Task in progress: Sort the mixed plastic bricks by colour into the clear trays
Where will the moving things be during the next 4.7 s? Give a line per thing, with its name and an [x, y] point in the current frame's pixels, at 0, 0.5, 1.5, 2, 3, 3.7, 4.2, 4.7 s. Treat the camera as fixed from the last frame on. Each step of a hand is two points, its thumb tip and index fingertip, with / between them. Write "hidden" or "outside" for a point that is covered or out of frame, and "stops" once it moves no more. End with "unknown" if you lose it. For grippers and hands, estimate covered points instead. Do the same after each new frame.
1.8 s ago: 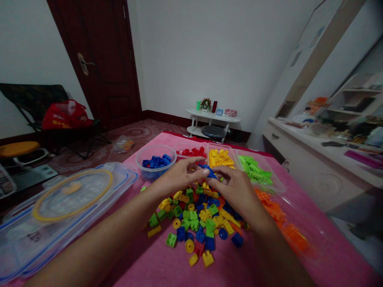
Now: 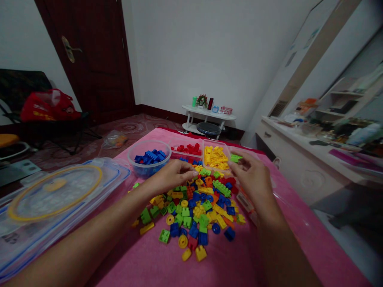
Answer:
left hand: [198, 174]/[192, 182] [190, 228]/[204, 207] [180, 181]/[183, 180] [191, 172]/[189, 178] [182, 153]/[182, 157] [186, 160]/[187, 164] [193, 187]/[196, 180] [195, 190]/[198, 185]
right hand: [229, 162]/[231, 151] [226, 172]/[223, 167] [203, 194]/[200, 188] [212, 180]/[209, 178] [122, 232]/[118, 207] [185, 191]/[184, 188] [224, 189]/[218, 180] [224, 186]/[223, 177]

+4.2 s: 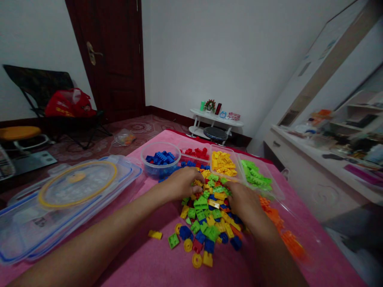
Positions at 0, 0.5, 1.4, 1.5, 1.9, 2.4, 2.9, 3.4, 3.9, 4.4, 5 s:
handful of green bricks: hidden [216, 191] [209, 179] [208, 175] [208, 174] [211, 187] [263, 158] hidden hidden hidden hidden
left hand: [201, 191]/[204, 184] [203, 194]/[206, 189] [210, 175]/[212, 178] [206, 171]/[206, 171] [208, 171]/[202, 172] [211, 165]/[220, 172] [203, 175]/[205, 173] [208, 193]/[209, 192] [205, 189]/[208, 185] [199, 184]/[202, 181] [199, 172]/[200, 169]
right hand: [231, 196]/[225, 187] [231, 193]/[231, 184] [212, 178]/[214, 166] [214, 178]/[216, 166] [212, 177]/[216, 161] [204, 192]/[203, 177] [252, 160]/[257, 155] [223, 193]/[216, 188] [220, 198]/[218, 194] [217, 182]/[215, 174] [207, 184]/[205, 173]

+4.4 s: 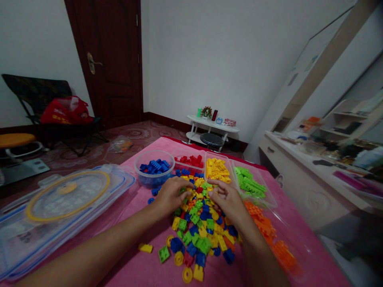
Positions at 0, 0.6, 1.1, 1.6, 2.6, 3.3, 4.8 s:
left hand: [191, 193]/[195, 190] [191, 182]/[192, 178] [188, 188]/[188, 174] [186, 192]/[182, 190] [161, 176]/[163, 176] [171, 166]/[176, 166] [188, 187]/[192, 183]
right hand: [208, 191]/[207, 183] [199, 194]/[197, 182] [197, 174]/[194, 167] [189, 187]/[188, 188] [176, 194]/[185, 196] [159, 213]/[162, 213] [198, 194]/[198, 182]

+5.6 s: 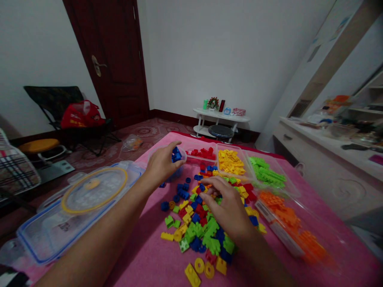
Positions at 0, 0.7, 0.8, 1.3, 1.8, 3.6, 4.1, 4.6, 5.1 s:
handful of blue bricks: hidden hidden hidden hidden [192, 185] [205, 191] [176, 162] hidden hidden
handful of blue bricks: hidden hidden hidden hidden hidden hidden hidden [186, 200] [196, 204]
left hand: [184, 161]/[182, 144] [182, 153]/[184, 147] [185, 155]/[188, 151] [192, 181]/[198, 179] [190, 190]/[195, 186] unknown
right hand: [204, 193]/[200, 184] [150, 212]/[153, 192] [167, 201]/[167, 191] [218, 194]/[214, 195] [222, 201]/[213, 194] [214, 180]/[211, 175] [205, 204]/[197, 200] [204, 216]/[197, 212] [213, 195]/[210, 196]

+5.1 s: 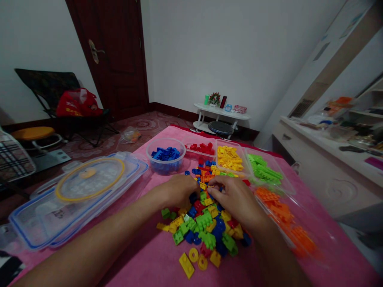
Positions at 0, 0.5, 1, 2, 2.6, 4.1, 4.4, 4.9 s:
handful of blue bricks: [193, 197] [195, 193] [199, 187] hidden hidden hidden hidden hidden
small green brick: hidden hidden hidden hidden hidden [224, 178] [246, 169] hidden
left hand: [186, 201]/[198, 199] [193, 200]/[196, 199] [204, 175]/[211, 181] [202, 179]/[207, 175] [213, 193]/[219, 184] [202, 191]/[214, 189] [202, 190]/[214, 189] [202, 189]/[211, 188]
right hand: [211, 188]/[208, 189] [212, 186]/[208, 186] [207, 179]/[202, 176] [218, 184]/[207, 173] [284, 185]/[285, 176] [226, 182]/[218, 174] [239, 172]/[235, 167] [282, 177]/[283, 173]

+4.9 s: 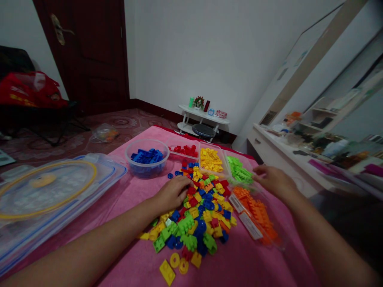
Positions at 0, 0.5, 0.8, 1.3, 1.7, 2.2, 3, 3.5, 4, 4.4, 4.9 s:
clear tray of orange bricks: [257, 214] [261, 216] [268, 215] stops
handful of red bricks: hidden hidden hidden hidden hidden hidden [209, 202] [204, 193] [198, 181] [183, 190] [190, 143]
left hand: [184, 191]/[193, 190] [185, 191]/[193, 190] [184, 192]/[193, 191] [185, 191]/[194, 190] [184, 189]/[194, 189] [181, 183]/[189, 185] [189, 194]/[185, 191] [203, 189]/[204, 193] [192, 180]/[197, 179] [189, 172]/[198, 178] [196, 135]/[197, 138]
right hand: [253, 177]/[254, 173] [272, 203]/[269, 207] [284, 208]/[281, 211] [225, 196]/[225, 187] [219, 186]/[218, 182] [194, 187]/[191, 181] [210, 209]/[203, 200] [198, 199]/[190, 188] [202, 178]/[200, 171] [195, 177]/[193, 167] [231, 163]/[227, 160]

